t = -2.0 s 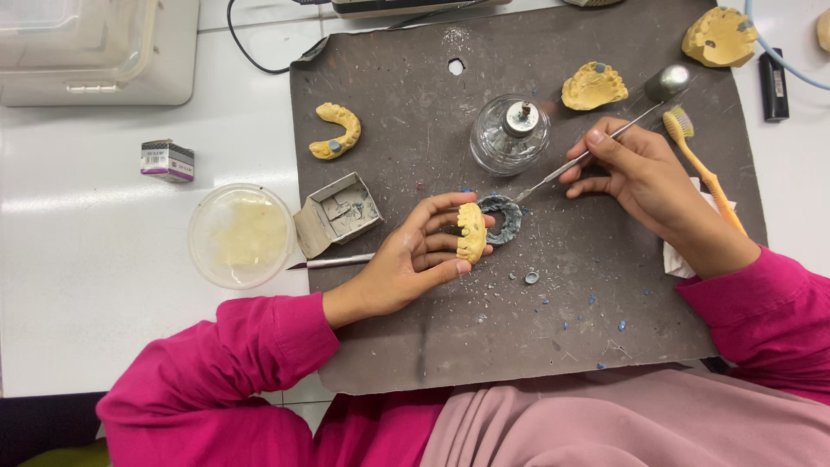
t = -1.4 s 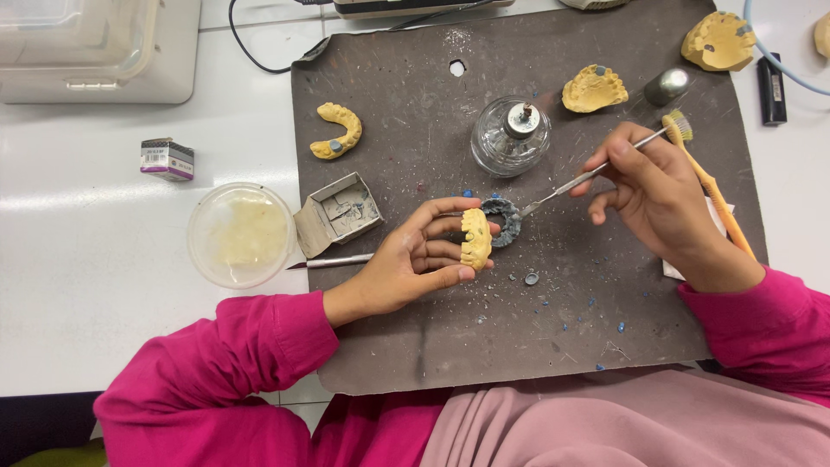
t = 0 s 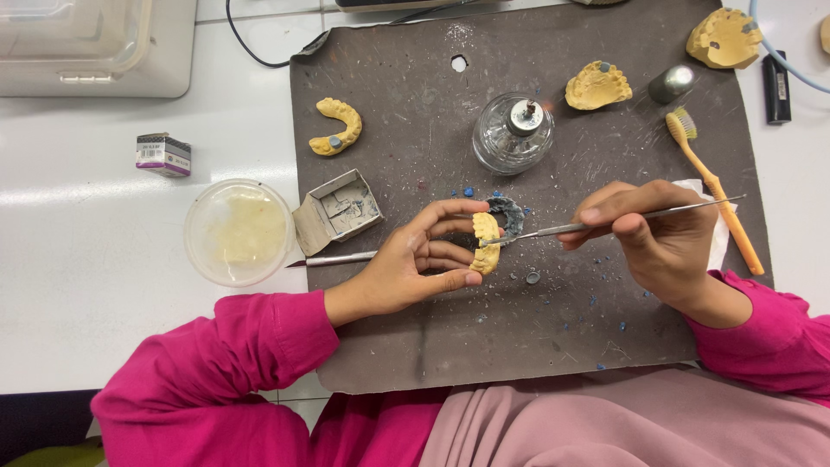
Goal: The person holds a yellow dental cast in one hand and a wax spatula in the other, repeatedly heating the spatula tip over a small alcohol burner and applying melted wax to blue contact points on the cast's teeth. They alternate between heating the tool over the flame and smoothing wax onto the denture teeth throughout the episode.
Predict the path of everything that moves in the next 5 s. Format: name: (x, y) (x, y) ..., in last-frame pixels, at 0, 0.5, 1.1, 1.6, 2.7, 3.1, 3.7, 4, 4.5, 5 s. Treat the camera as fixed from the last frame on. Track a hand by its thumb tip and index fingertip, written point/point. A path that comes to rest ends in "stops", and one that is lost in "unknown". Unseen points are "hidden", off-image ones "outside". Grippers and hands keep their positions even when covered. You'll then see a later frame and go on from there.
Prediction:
yellow dental cast: (485, 243) (479, 247) (474, 245) (458, 239) (448, 242) (446, 241) (457, 247) (459, 243) stops
metal wax spatula: (610, 221) (638, 119) (632, 118) (635, 117) (628, 126) (599, 148) (586, 154) (591, 153) (603, 195) (593, 217)
left hand: (474, 280)/(481, 205) (471, 285)/(465, 216) (460, 247)/(453, 223) (451, 239)/(432, 232) (466, 260)/(478, 219) (461, 272)/(473, 215) (475, 292)/(479, 216) (480, 288)/(478, 212) stops
right hand: (629, 227)/(598, 218) (677, 114)/(667, 127) (673, 108)/(658, 122) (673, 110)/(661, 122) (669, 103)/(646, 132) (631, 115)/(614, 134) (617, 122)/(602, 138) (623, 122)/(607, 136) (656, 173)/(628, 183) (636, 212)/(611, 205)

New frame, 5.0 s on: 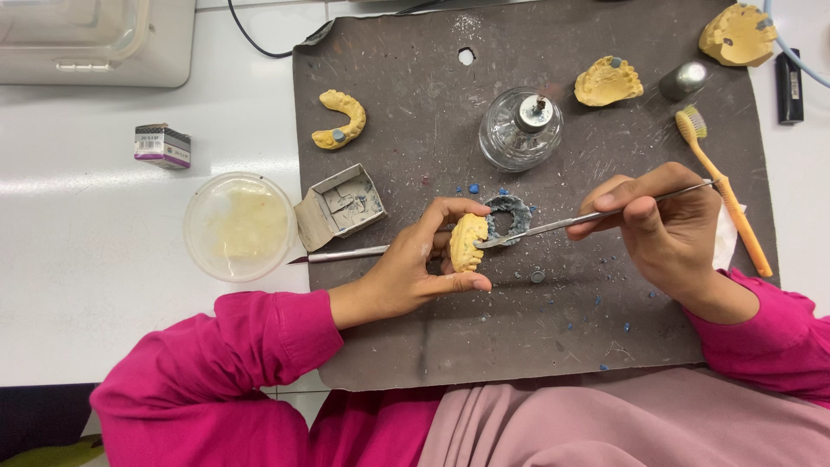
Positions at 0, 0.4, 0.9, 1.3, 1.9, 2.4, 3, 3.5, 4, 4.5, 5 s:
metal wax spatula: (599, 215) (601, 216) (603, 216) (604, 215) (601, 216) (663, 109) (643, 106) (642, 106) (645, 107) (658, 122) (613, 149)
left hand: (485, 290)/(483, 213) (486, 290)/(484, 214) (486, 290)/(483, 213) (486, 290)/(484, 214) (485, 292)/(485, 214) (477, 284)/(475, 206) (479, 279)/(480, 203) (478, 274)/(481, 201) (480, 283)/(489, 204) (478, 289)/(495, 211) (477, 292)/(496, 211)
right hand: (643, 212)/(618, 203) (649, 212)/(619, 203) (653, 214)/(620, 205) (651, 216)/(618, 203) (649, 216)/(617, 204) (728, 104)/(693, 129) (702, 101)/(674, 119) (704, 99)/(674, 117) (711, 98)/(678, 118) (705, 105)/(671, 134) (650, 110)/(625, 133)

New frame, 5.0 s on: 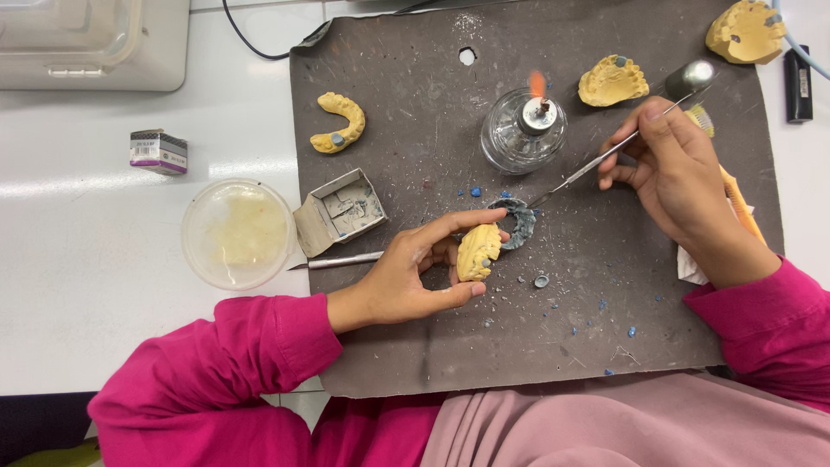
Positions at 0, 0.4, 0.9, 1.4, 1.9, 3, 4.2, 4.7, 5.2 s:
metal wax spatula: (616, 148) (612, 147) (605, 151) (616, 197) (620, 221) (618, 223) (621, 224) (626, 220) (670, 126)
right hand: (654, 108)/(629, 132) (646, 113)/(622, 133) (644, 113)/(619, 136) (686, 162)/(645, 187) (681, 209)/(644, 215) (678, 216)/(639, 217) (679, 218)/(636, 218) (693, 206)/(650, 210) (743, 110)/(701, 142)

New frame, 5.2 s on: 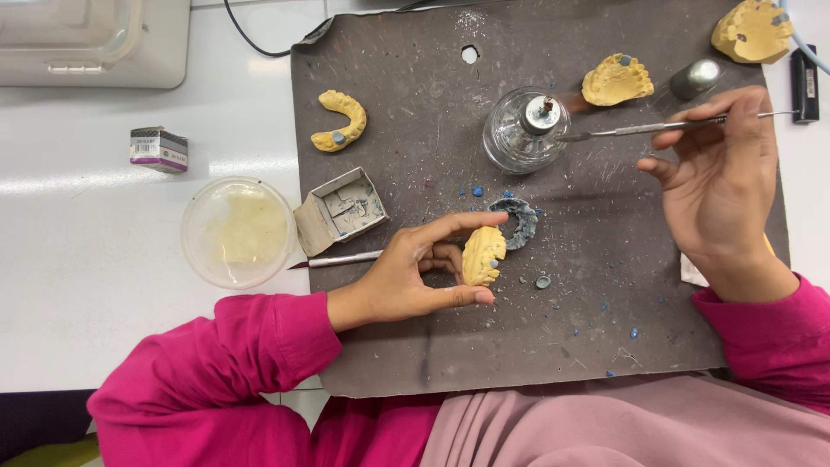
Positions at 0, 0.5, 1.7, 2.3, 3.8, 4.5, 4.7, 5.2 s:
metal wax spatula: (674, 126) (663, 109) (659, 109) (638, 151) (619, 151) (630, 158) (626, 179) (616, 203)
left hand: (485, 303)/(501, 220) (485, 303)/(502, 218) (485, 299)/(502, 216) (486, 300)/(502, 216) (484, 301)/(503, 220) (482, 290)/(505, 218) (469, 260)/(514, 229) (462, 235)/(520, 270)
right hand: (748, 110)/(705, 142) (734, 104)/(695, 129) (726, 102)/(688, 122) (700, 102)/(666, 147) (656, 110)/(628, 139) (696, 111)/(659, 153) (701, 140)/(654, 176) (689, 181)/(639, 196)

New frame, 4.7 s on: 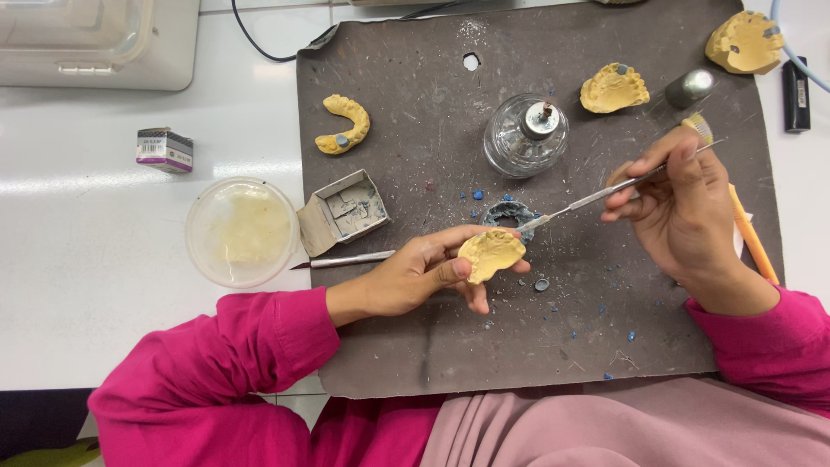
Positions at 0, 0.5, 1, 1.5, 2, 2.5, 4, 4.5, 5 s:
yellow dental cast: (490, 254) (496, 265) (495, 264) (496, 264) (496, 265) (496, 266) (494, 264) (490, 268) (483, 282)
metal wax spatula: (624, 185) (614, 209) (616, 214) (615, 217) (617, 216) (617, 218) (621, 218) (660, 125) (652, 119)
left hand: (469, 263)/(513, 233) (462, 239)/(519, 274) (463, 236)/(517, 272) (462, 237)/(519, 274) (464, 236)/(519, 273) (463, 238)/(519, 275) (460, 236)/(520, 274) (456, 235)/(514, 276) (455, 237)/(507, 300)
right hand: (696, 148)/(651, 183) (685, 187)/(636, 202) (674, 200)/(628, 213) (673, 207)/(628, 215) (674, 209)/(629, 217) (671, 212)/(627, 217) (679, 208)/(632, 214) (732, 119)/(692, 144) (725, 111)/(683, 134)

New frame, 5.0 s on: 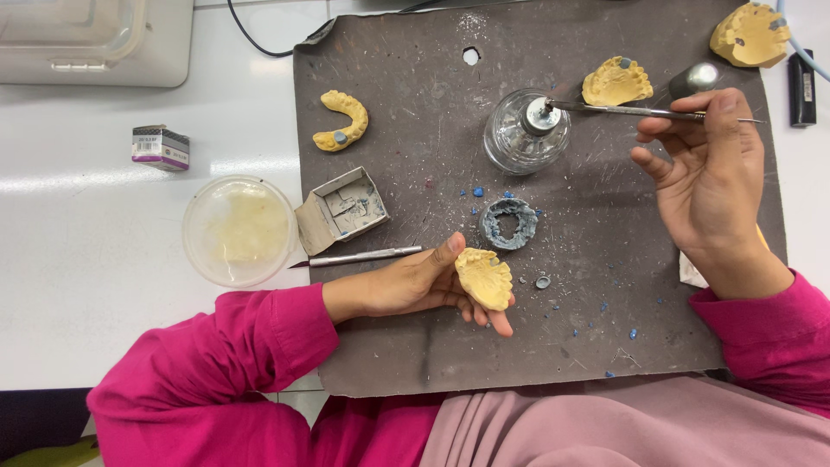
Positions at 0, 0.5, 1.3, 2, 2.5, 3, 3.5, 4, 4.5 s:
metal wax spatula: (655, 113) (652, 116) (616, 152) (610, 156) (639, 113) (635, 136) (598, 205) stops
right hand: (729, 105)/(686, 128) (729, 104)/(681, 128) (661, 112)/(628, 134) (658, 108)/(622, 142) (722, 97)/(668, 125) (719, 108)/(667, 143) (666, 165)/(620, 194) (667, 169)/(619, 195) (673, 174)/(622, 197)

